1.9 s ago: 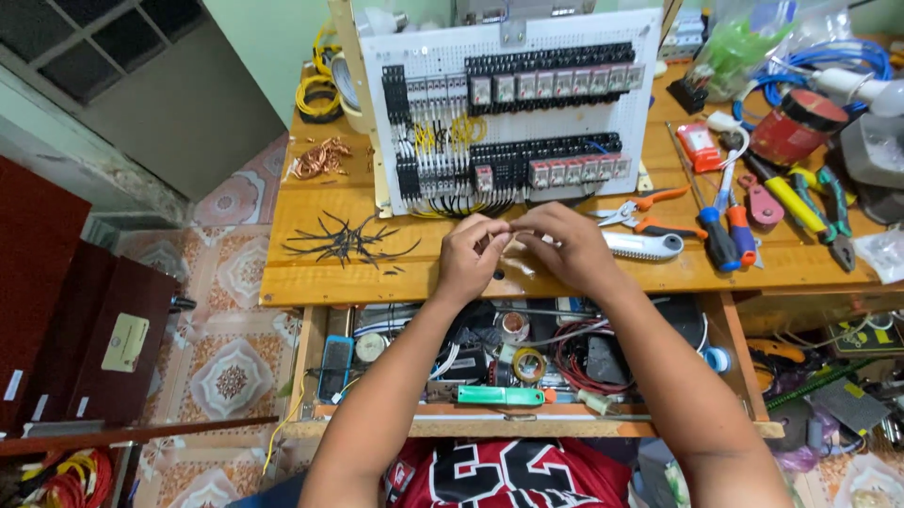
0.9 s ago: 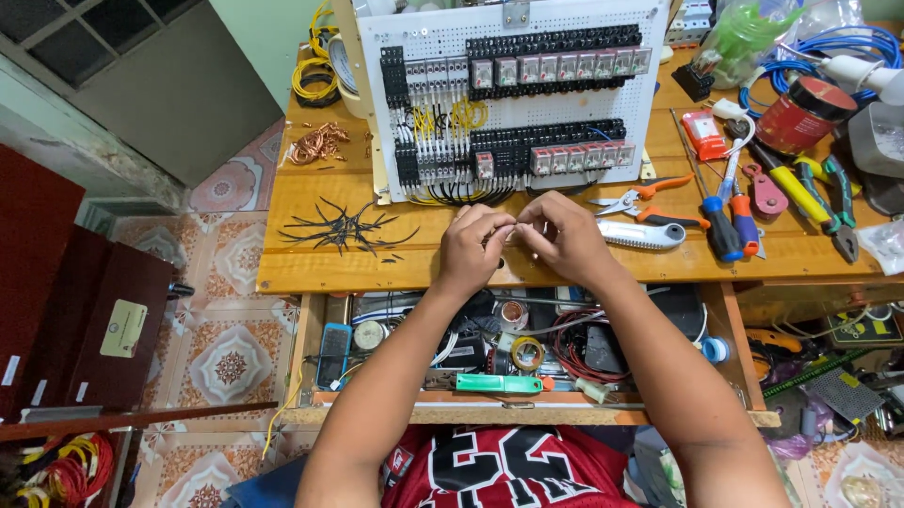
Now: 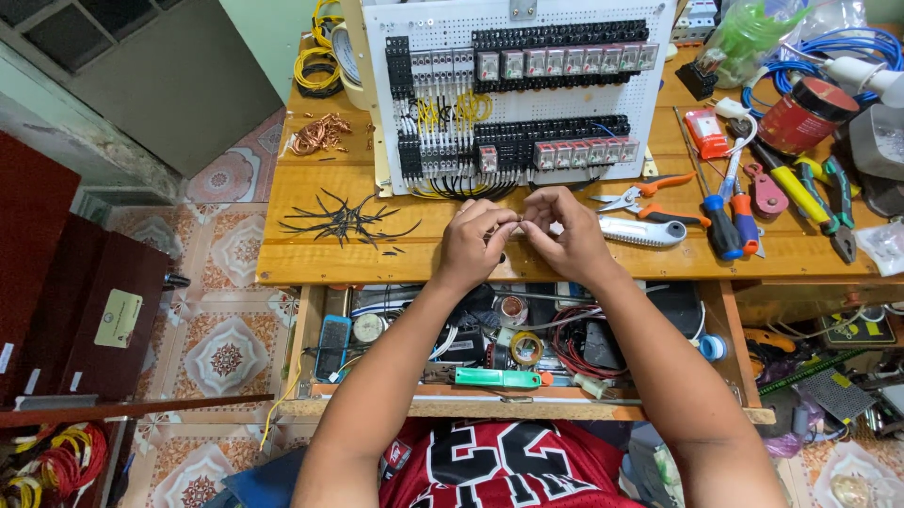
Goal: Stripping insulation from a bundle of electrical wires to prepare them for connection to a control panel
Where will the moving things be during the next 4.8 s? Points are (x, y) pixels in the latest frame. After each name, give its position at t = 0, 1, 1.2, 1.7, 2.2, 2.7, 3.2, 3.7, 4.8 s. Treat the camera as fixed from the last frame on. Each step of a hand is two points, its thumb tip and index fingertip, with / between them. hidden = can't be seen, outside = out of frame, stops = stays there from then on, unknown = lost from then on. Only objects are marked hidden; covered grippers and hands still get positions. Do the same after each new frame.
thin black insulated wire: (508, 227) (507, 229) (508, 228) (508, 225) (506, 225) (505, 227) (501, 229) (498, 262) (505, 264)
right hand: (526, 222)/(529, 202) (527, 224)/(532, 198) (525, 225)/(531, 203) (521, 223)/(523, 206) (521, 222)/(522, 207) (522, 220)/(524, 204) (524, 215)/(523, 206) (525, 214)/(523, 210) (517, 225)/(530, 220)

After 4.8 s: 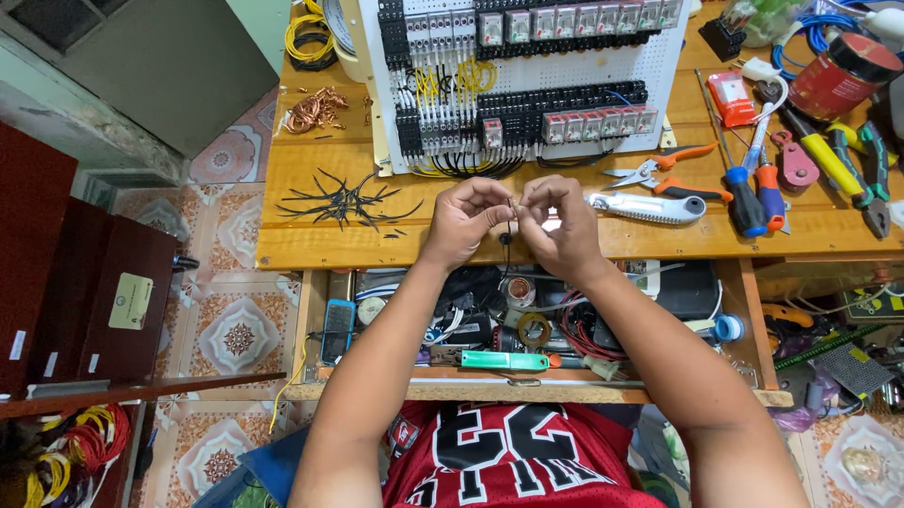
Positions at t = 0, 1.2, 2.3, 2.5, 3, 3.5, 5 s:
right hand: (521, 205)/(535, 199) (519, 200)/(527, 168) (525, 197)/(536, 177) (524, 198)/(535, 179) (521, 200)/(530, 182) (522, 202)/(531, 167) (525, 198)/(534, 169)

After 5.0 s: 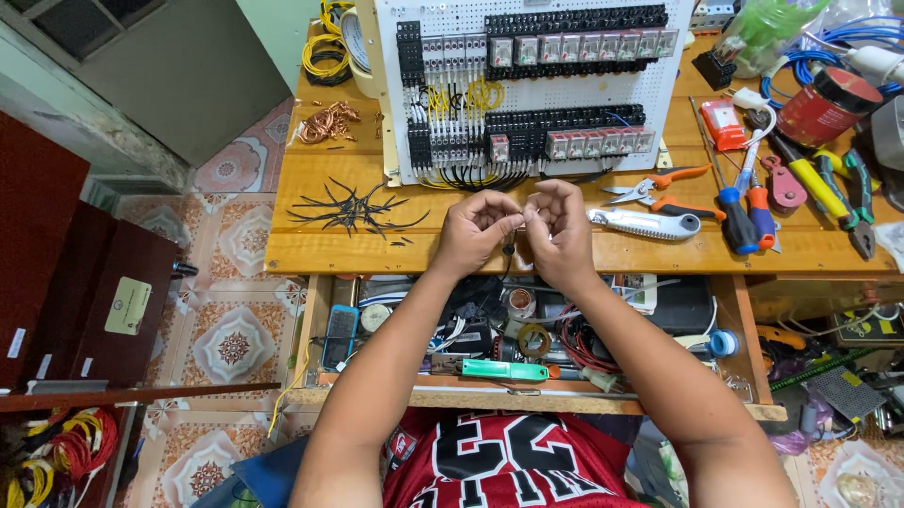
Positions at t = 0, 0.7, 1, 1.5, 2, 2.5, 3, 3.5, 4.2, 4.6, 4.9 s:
left hand: (524, 216)/(521, 204) (508, 202)/(508, 189) (521, 213)/(517, 204) (507, 201)/(512, 198) (513, 204)/(517, 202) (507, 199)/(512, 202) (507, 202)/(510, 210) (501, 201)/(503, 210) (493, 191)/(499, 195) (510, 204)/(505, 197) (513, 205)/(510, 197)
right hand: (530, 210)/(539, 183) (539, 207)/(550, 183) (530, 214)/(541, 189) (529, 214)/(547, 179) (509, 222)/(512, 217) (526, 201)/(525, 203) (529, 197)/(526, 206) (535, 193)/(531, 203) (531, 191)/(528, 197) (524, 201)/(523, 190) (511, 220)/(509, 194)

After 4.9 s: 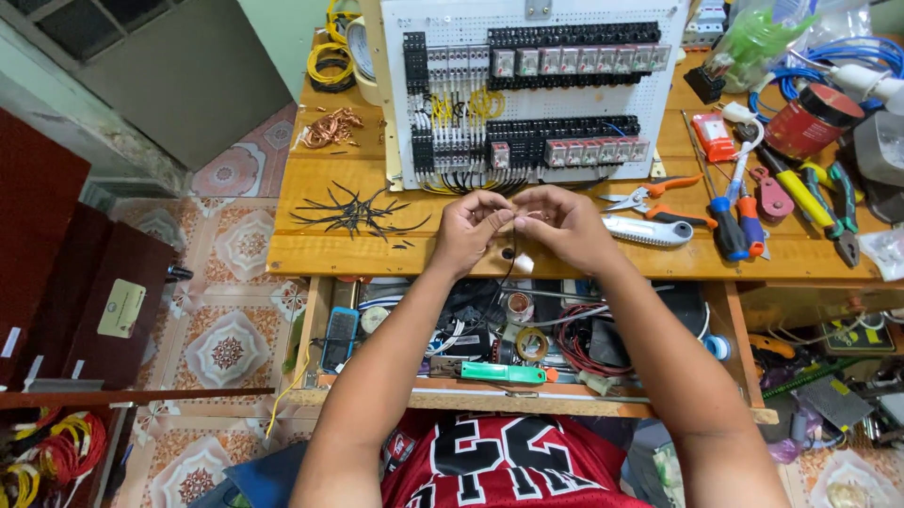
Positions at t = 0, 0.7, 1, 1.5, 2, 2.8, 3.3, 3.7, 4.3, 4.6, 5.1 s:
thin black insulated wire: (514, 251) (523, 253) (520, 253) (518, 252) (504, 255) (492, 248) (486, 255) (496, 254) (488, 257) stops
left hand: (514, 208)/(512, 200) (521, 215)/(520, 205) (521, 215)/(520, 207) (512, 211)/(512, 207) (510, 210)/(510, 205) (483, 193)/(481, 190) (502, 203)/(501, 196) (514, 214)/(511, 188) (509, 214)/(502, 181) (507, 211)/(502, 183) (514, 217)/(512, 195)
right hand: (513, 222)/(511, 197) (528, 217)/(527, 214) (524, 220)/(525, 215) (526, 208)/(525, 212) (519, 221)/(517, 197) (564, 199)/(560, 184) (506, 231)/(510, 200) (519, 222)/(516, 213) (536, 211)/(534, 210) (543, 207)/(542, 204) (519, 225)/(520, 206)

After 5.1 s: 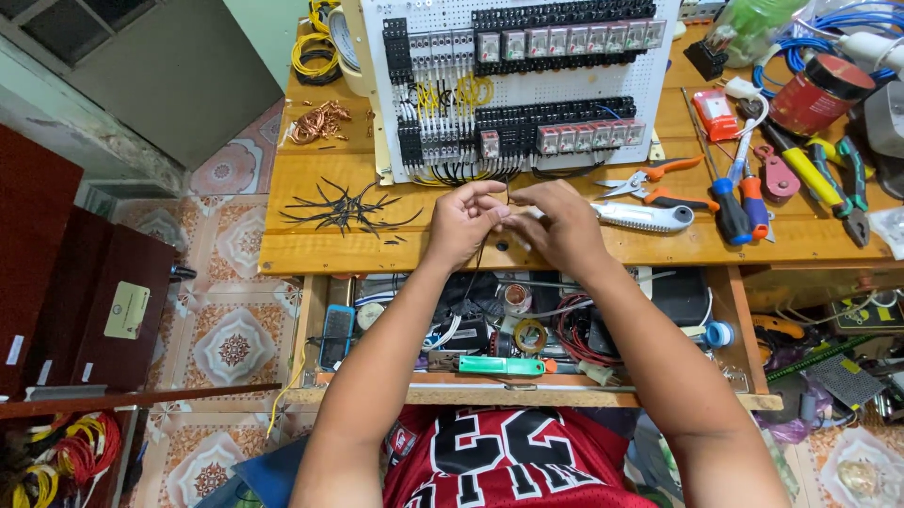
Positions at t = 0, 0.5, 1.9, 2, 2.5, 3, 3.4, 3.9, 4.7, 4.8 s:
thin black insulated wire: (482, 251) (497, 250) (486, 250) (485, 250) (487, 252) (489, 242) (502, 253) (498, 251) stops
left hand: (508, 209)/(505, 186) (506, 202)/(507, 183) (493, 194)/(495, 194) (492, 194)/(493, 195) (483, 191)/(483, 192) (474, 185)/(476, 189) (483, 183)/(485, 185) (513, 208)/(506, 181) stops
right hand: (513, 217)/(513, 197) (515, 209)/(516, 206) (514, 202)/(509, 204) (510, 203)/(506, 205) (494, 208)/(496, 214) (495, 221)/(497, 229) (535, 193)/(532, 192) (537, 187)/(536, 184) (517, 214)/(554, 150) (515, 218)/(540, 161)

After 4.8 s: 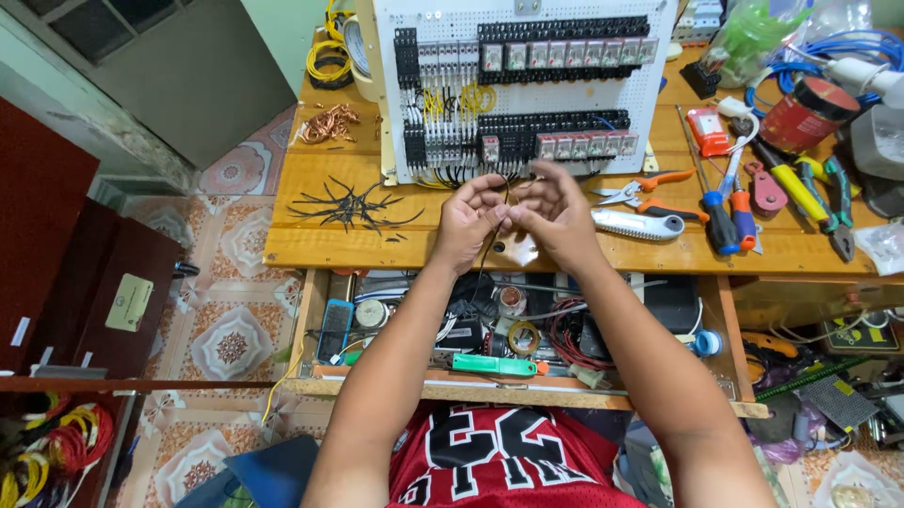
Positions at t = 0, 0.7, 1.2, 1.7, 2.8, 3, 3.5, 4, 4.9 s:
thin black insulated wire: (490, 246) (502, 232) (499, 244) (501, 248) (487, 240) (492, 241) (486, 236) (479, 239) (504, 241)
left hand: (507, 205)/(501, 179) (514, 211)/(510, 181) (516, 217)/(514, 186) (479, 186)/(500, 193) (454, 180)/(469, 202) (466, 178)/(478, 202) (477, 182)/(484, 213) (451, 176)/(466, 203) (492, 188)/(503, 191)
right hand: (510, 215)/(536, 163) (527, 197)/(525, 194) (527, 189)/(525, 185) (522, 195)/(524, 193) (500, 213)/(501, 218) (511, 206)/(511, 210) (500, 213)/(496, 223) (509, 213)/(504, 222) (530, 188)/(533, 193)

